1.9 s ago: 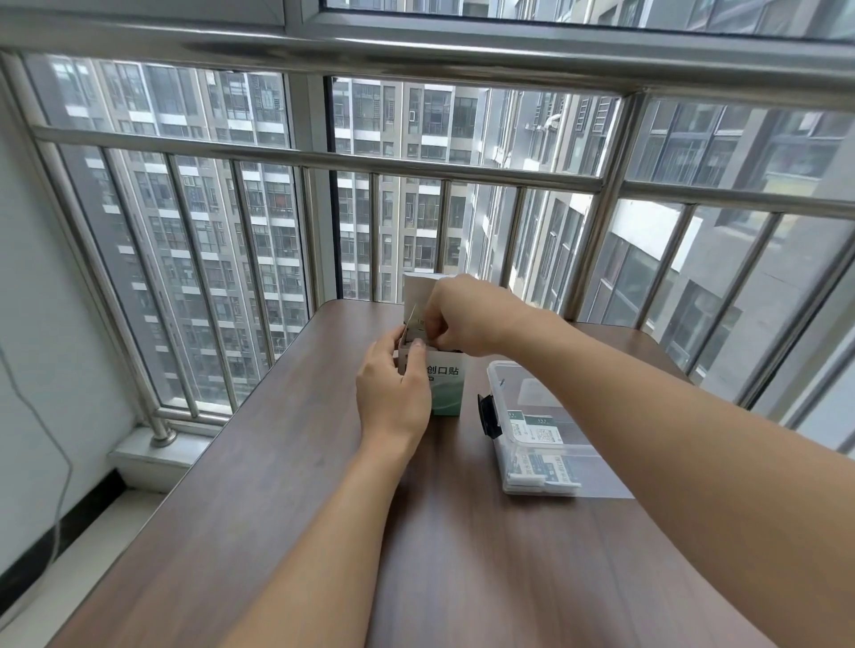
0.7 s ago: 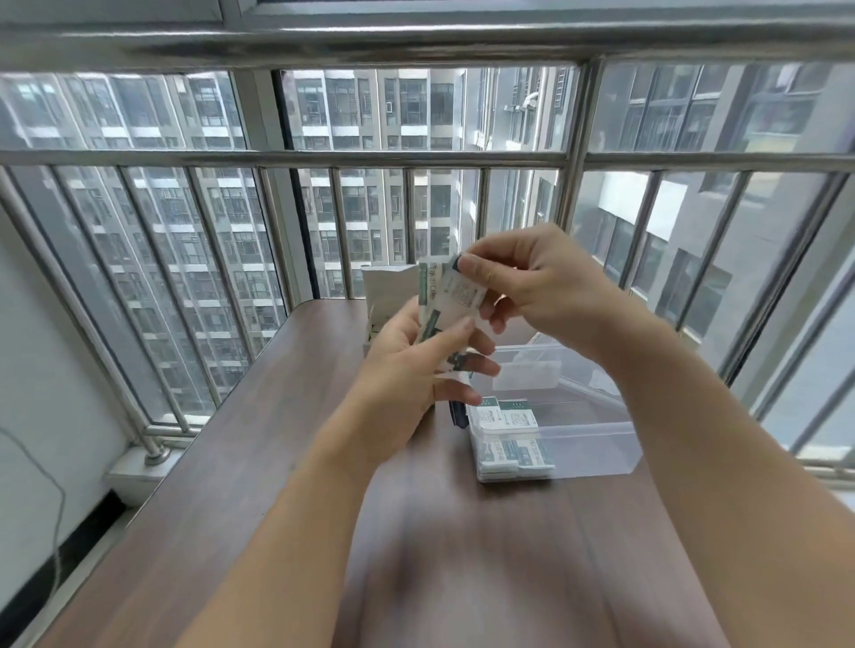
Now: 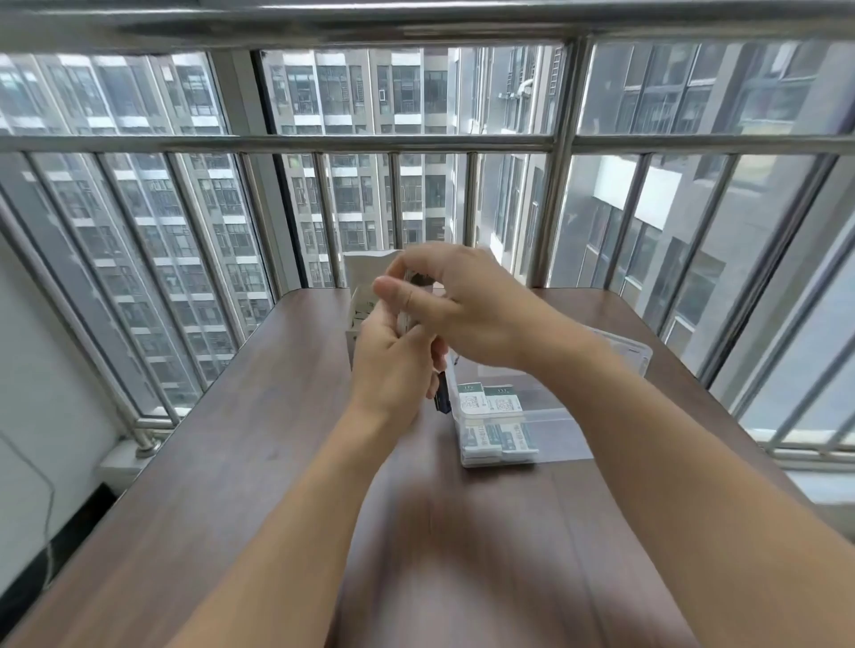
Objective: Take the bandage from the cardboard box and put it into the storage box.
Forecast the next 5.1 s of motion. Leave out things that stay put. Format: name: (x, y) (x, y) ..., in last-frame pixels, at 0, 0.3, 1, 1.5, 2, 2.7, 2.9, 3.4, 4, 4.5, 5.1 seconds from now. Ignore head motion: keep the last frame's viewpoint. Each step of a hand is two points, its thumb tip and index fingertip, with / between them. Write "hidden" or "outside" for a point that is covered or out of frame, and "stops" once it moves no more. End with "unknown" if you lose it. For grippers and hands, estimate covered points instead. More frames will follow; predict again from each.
small stack of green and white bandages: (414, 305) (427, 309) (516, 381) (508, 406) (510, 418) stops
small stack of green and white bandages: hidden hidden hidden hidden hidden hidden hidden hidden hidden (389, 297) (406, 302)
left hand: (430, 317)/(440, 313) (451, 341)/(445, 316) (446, 315)/(442, 335) (446, 317)/(446, 341) (448, 320)/(446, 341) (362, 320)/(338, 308) (355, 323)/(361, 309) (366, 322)/(365, 312) (369, 319)/(367, 310) (367, 316)/(347, 302) (368, 266)/(438, 289)
right hand: (380, 280)/(395, 301) (438, 293)/(432, 307) (512, 367)/(513, 375) (506, 394)/(493, 377) (492, 406)/(488, 378) (393, 303)/(378, 298) (386, 302)/(376, 316) (400, 299)/(390, 294) (384, 317)/(382, 318) (398, 280)/(409, 285) (428, 268)/(431, 272)

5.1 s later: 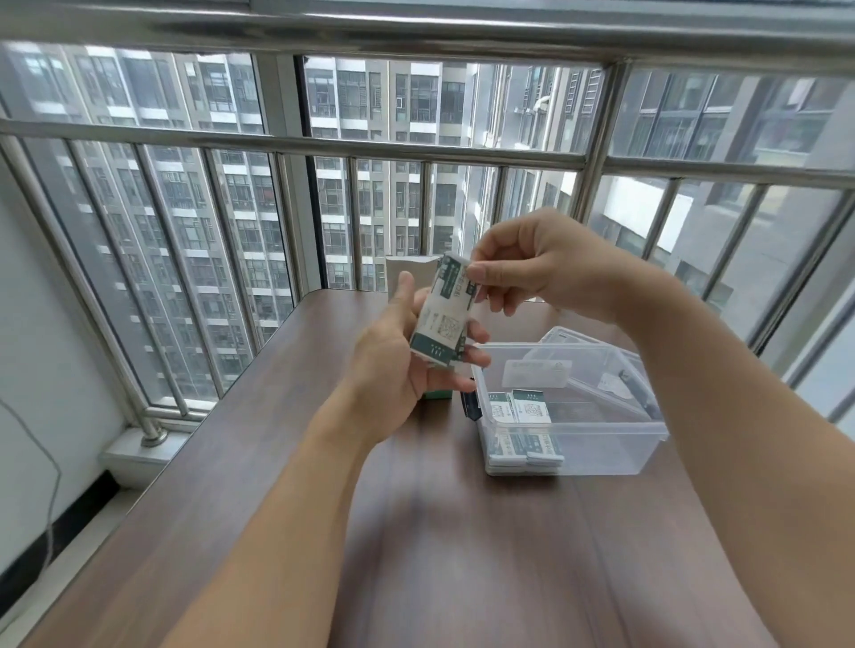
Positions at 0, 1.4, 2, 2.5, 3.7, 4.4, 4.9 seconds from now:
small stack of green and white bandages: (445, 310) (475, 327) (481, 327) (491, 343) (578, 408) (568, 419) (569, 430)
left hand: (412, 272)/(476, 299) (487, 336)/(472, 298) (489, 345)/(481, 306) (490, 337)/(486, 295) (510, 345)/(494, 381) (518, 354)/(498, 386) (520, 356)/(501, 383)
right hand: (470, 278)/(470, 282) (459, 297)/(469, 322) (466, 304)/(463, 310) (469, 315)/(470, 324) (578, 406)/(555, 394) (582, 409)/(575, 406) (552, 414)/(550, 394)

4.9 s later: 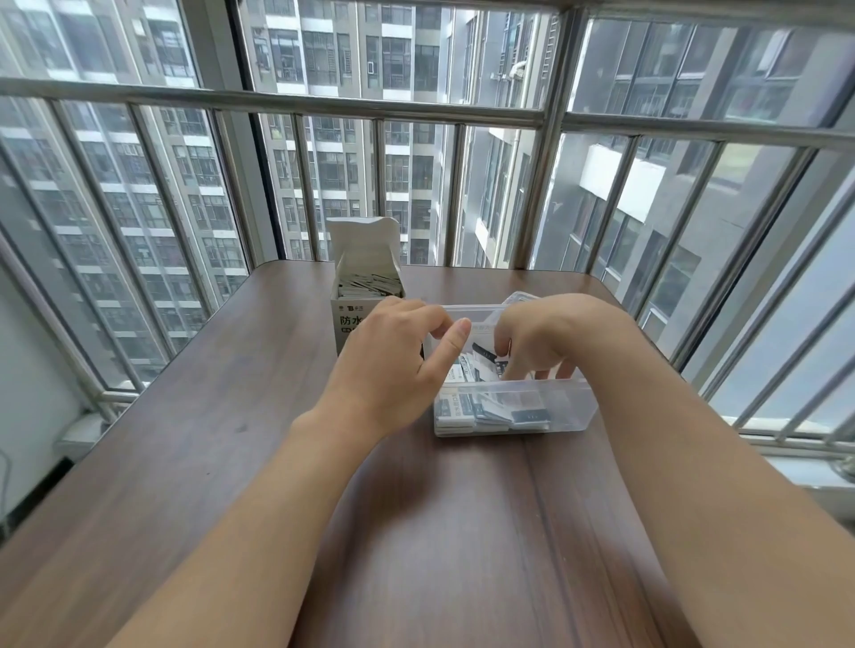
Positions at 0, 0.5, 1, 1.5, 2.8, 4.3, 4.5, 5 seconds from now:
left hand: (464, 318)/(449, 347) (463, 317)/(450, 346) (462, 318)/(453, 343) (463, 317)/(452, 346) (464, 316)/(449, 346) (404, 356)/(323, 270) (399, 356)/(329, 275) (391, 354)/(340, 279)
right hand: (505, 377)/(506, 358) (492, 384)/(478, 354) (465, 374)/(470, 354) (449, 378)/(469, 367) (483, 367)/(493, 344) (379, 270)/(358, 277) (388, 272)/(372, 273) (393, 276)/(380, 292)

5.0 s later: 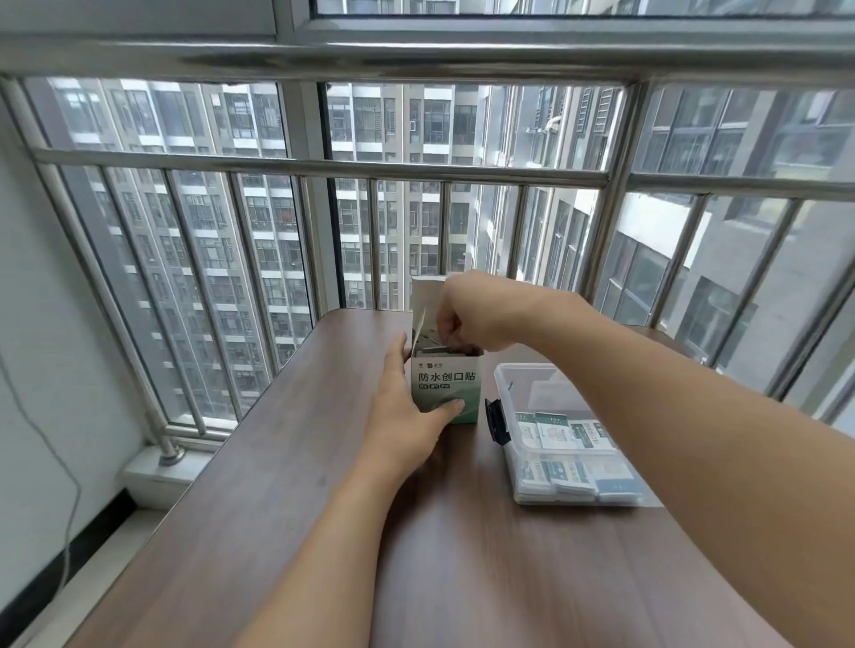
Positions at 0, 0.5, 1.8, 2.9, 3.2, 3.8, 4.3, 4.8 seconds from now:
small stack of white bandages: hidden hidden (458, 311) (482, 355) (500, 352) (525, 364) (657, 406) (661, 452)
left hand: (462, 409)/(412, 332) (458, 405)/(418, 332) (407, 361)/(389, 317) (500, 337)/(523, 326) (512, 347)/(520, 347) (535, 385)/(524, 411) (547, 397)/(535, 403) (556, 413)/(537, 430)
right hand: (468, 332)/(455, 347) (445, 331)/(450, 336) (469, 292)/(479, 297) (470, 411)/(440, 290) (500, 319)/(479, 300) (514, 356)/(506, 358) (632, 383)/(635, 383) (623, 429)/(649, 412)

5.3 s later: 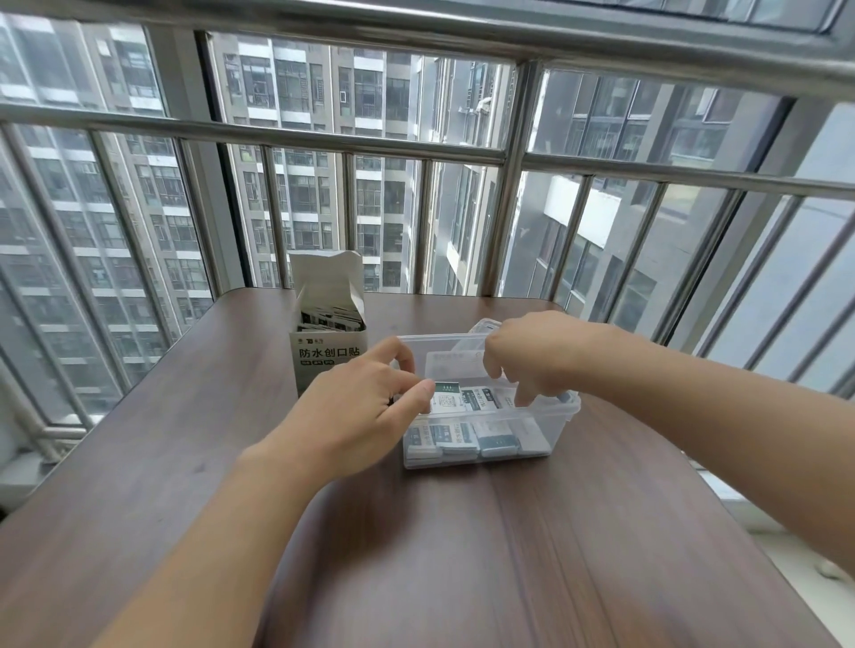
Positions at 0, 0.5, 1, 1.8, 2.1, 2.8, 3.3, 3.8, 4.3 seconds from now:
left hand: (432, 379)/(426, 415) (433, 377)/(430, 416) (435, 365)/(434, 416) (345, 325)/(346, 342) (399, 348)/(397, 361) (396, 340)/(395, 358) stops
right hand: (520, 397)/(506, 372) (427, 404)/(433, 381) (424, 403)/(440, 389) (451, 352)/(447, 315) (442, 400)/(463, 355) (425, 407)/(458, 348) (445, 407)/(461, 340) (434, 412)/(461, 349) (425, 412)/(458, 351)

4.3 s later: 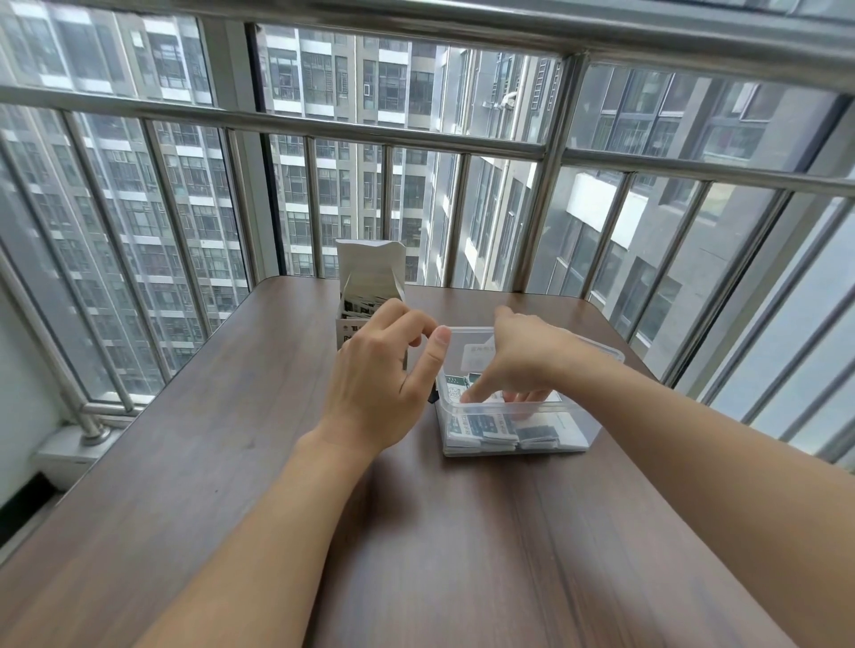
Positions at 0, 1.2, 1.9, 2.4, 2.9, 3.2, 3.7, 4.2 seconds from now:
fanned bunch of green and white bandages: hidden hidden (373, 308) (370, 263) (416, 288) (416, 314) (416, 324) (418, 330)
left hand: (439, 324)/(435, 344) (414, 367)/(350, 300) (389, 380)/(357, 333) (362, 297)/(293, 259) (412, 261)/(426, 282) (428, 302)/(442, 305) (430, 307)/(446, 316) (454, 316)/(443, 310)
right hand: (463, 402)/(496, 344) (379, 295)/(370, 304) (383, 289)/(387, 301) (375, 234)/(383, 244) (423, 245)/(434, 261) (427, 279)/(441, 288) (500, 368)/(493, 362) (496, 402)/(490, 403)

